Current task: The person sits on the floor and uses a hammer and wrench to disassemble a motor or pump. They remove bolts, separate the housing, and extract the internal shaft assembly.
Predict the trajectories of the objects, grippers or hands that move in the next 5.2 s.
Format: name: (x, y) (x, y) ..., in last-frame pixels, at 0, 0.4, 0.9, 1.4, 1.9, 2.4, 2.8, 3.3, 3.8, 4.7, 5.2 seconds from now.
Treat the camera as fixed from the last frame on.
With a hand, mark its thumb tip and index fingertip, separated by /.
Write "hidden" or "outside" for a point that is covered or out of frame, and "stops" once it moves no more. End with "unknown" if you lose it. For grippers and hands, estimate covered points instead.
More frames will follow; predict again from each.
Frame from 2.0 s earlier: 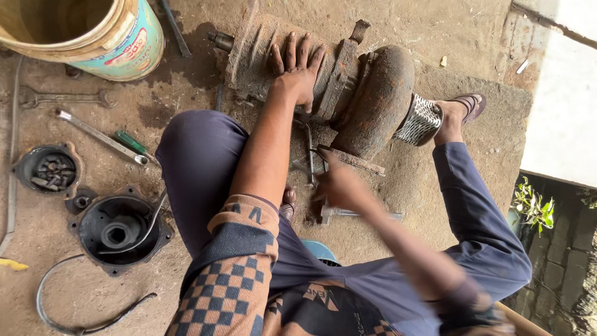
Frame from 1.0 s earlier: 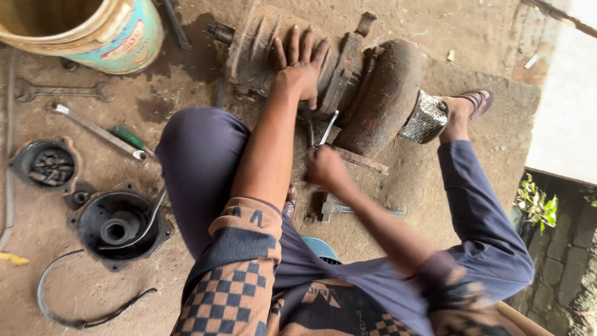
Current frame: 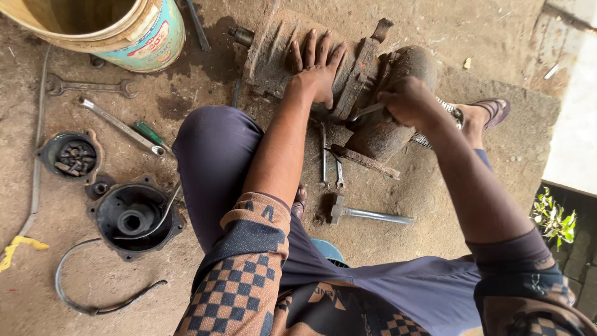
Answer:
silver double open-end wrench: (371, 109) (365, 96) (342, 138) (380, 120) (373, 94) (370, 88) (367, 94) (366, 95) (339, 134) (389, 100) (365, 99)
right hand: (383, 97)/(382, 109) (373, 65)/(380, 80) (322, 165)/(325, 176) (390, 109)/(386, 113) (386, 68)/(388, 84) (380, 65)/(386, 73) (379, 70)/(383, 81) (374, 66)/(377, 80) (314, 155)/(317, 169) (407, 74)/(407, 94) (383, 69)/(379, 86)

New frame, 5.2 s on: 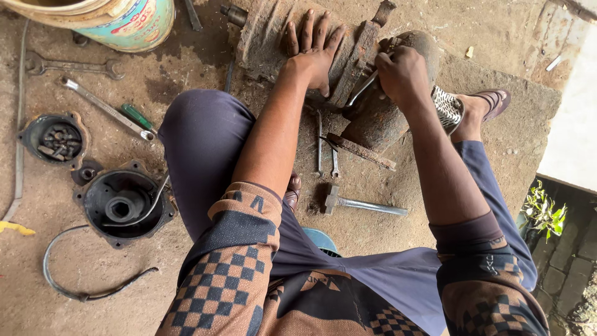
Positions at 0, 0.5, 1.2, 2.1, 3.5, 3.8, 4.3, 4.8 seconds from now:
silver double open-end wrench: (363, 88) (334, 124) (294, 172) (296, 164) stops
right hand: (383, 56)/(378, 74) (311, 158)/(313, 168) (288, 177)/(295, 193) (354, 104)/(351, 103) (358, 109)/(359, 92) (356, 113)/(363, 86) (356, 111)/(360, 85) (359, 117)/(360, 95)

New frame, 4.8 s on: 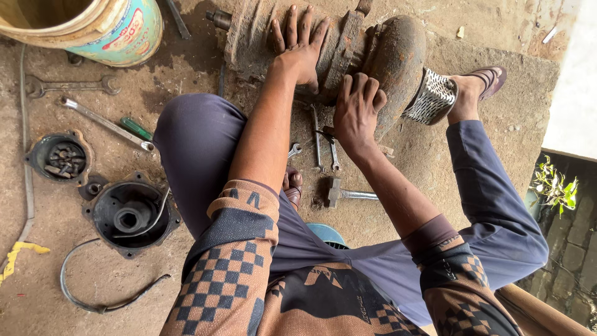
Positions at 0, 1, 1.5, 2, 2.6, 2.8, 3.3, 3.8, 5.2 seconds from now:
left hand: (312, 91)/(323, 16) (313, 90)/(320, 17) (304, 69)/(328, 14) (417, 149)/(430, 117) (362, 113)/(412, 84) (316, 105)/(410, 65) (329, 95)/(431, 86) (338, 83)/(347, 85) (414, 111)/(374, 120)
right hand: (350, 107)/(349, 85) (286, 173)/(291, 159) (363, 171)/(357, 168) (369, 156)/(344, 156) (368, 154)/(345, 155) (378, 155)/(358, 153) (369, 173)/(370, 123) (404, 157)/(375, 153) (360, 139)/(344, 127)

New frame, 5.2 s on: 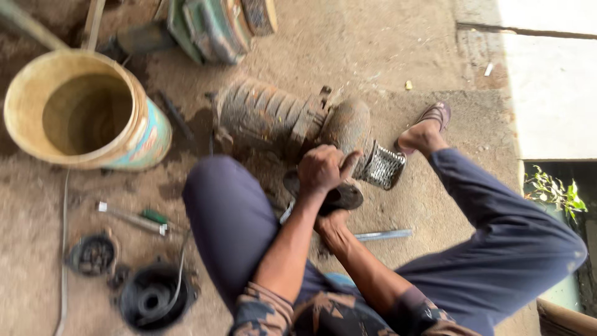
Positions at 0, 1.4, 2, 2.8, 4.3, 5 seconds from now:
rusty motor pump: (303, 133) (308, 96) (309, 84) (312, 86) (300, 104) (308, 106)
left hand: (361, 153)/(337, 166) (380, 37)/(351, 62) outside/(362, 26) (204, 82)/(204, 90) (219, 144)/(232, 156) (201, 109)/(205, 120)
right hand: (341, 185)/(325, 178) (425, 97)/(401, 105) (397, 28)/(411, 25) (356, 50)/(380, 49) unknown

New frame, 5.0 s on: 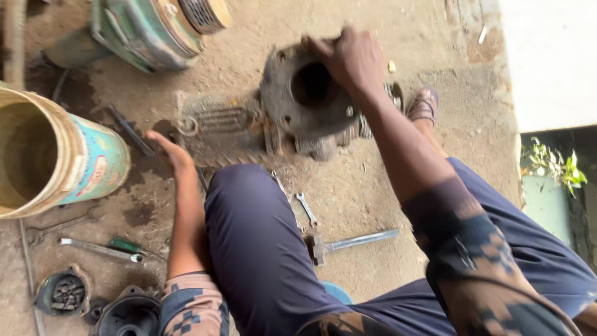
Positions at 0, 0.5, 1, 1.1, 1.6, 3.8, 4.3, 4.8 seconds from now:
metal-handled hammer: (349, 243) (349, 243) (349, 243) (349, 243) (350, 244) (289, 247) (347, 215) (344, 221)
left hand: (154, 130)/(166, 136) (152, 145)/(165, 150) (46, 169)/(98, 121) (114, 129)/(156, 99) (145, 120)/(157, 108) unknown

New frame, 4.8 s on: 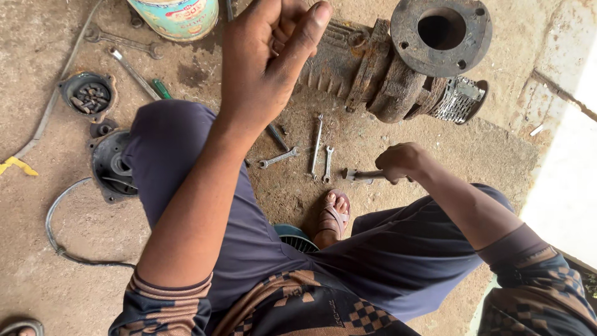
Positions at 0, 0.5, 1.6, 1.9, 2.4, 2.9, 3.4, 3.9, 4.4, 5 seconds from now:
metal-handled hammer: (371, 175) (373, 175) (373, 175) (373, 175) (374, 169) (374, 166) (372, 150) (366, 163) (367, 162) (375, 165)
dark steel chisel: (277, 138) (277, 138) (277, 138) (277, 138) (277, 138) (277, 138) (277, 138) (277, 138) (277, 138) (265, 136)
left hand: (319, 17)/(313, 30) (320, 28)/(305, 44) (317, 38)/(300, 44) (272, 23)/(258, 39) (264, 28)/(254, 24) (269, 47)/(256, 7) (274, 58)/(259, 46) (310, 103)/(284, 106) (292, 148)/(282, 159) (294, 142)/(282, 149)
right hand: (399, 179)/(393, 175) (376, 128)/(373, 105) (407, 78)/(425, 53) (394, 96)/(421, 49) (336, 194)/(332, 172) (397, 171)/(407, 169) (403, 156)/(405, 156) (384, 174)/(389, 181) (381, 172)/(389, 182) (399, 165)/(404, 176)

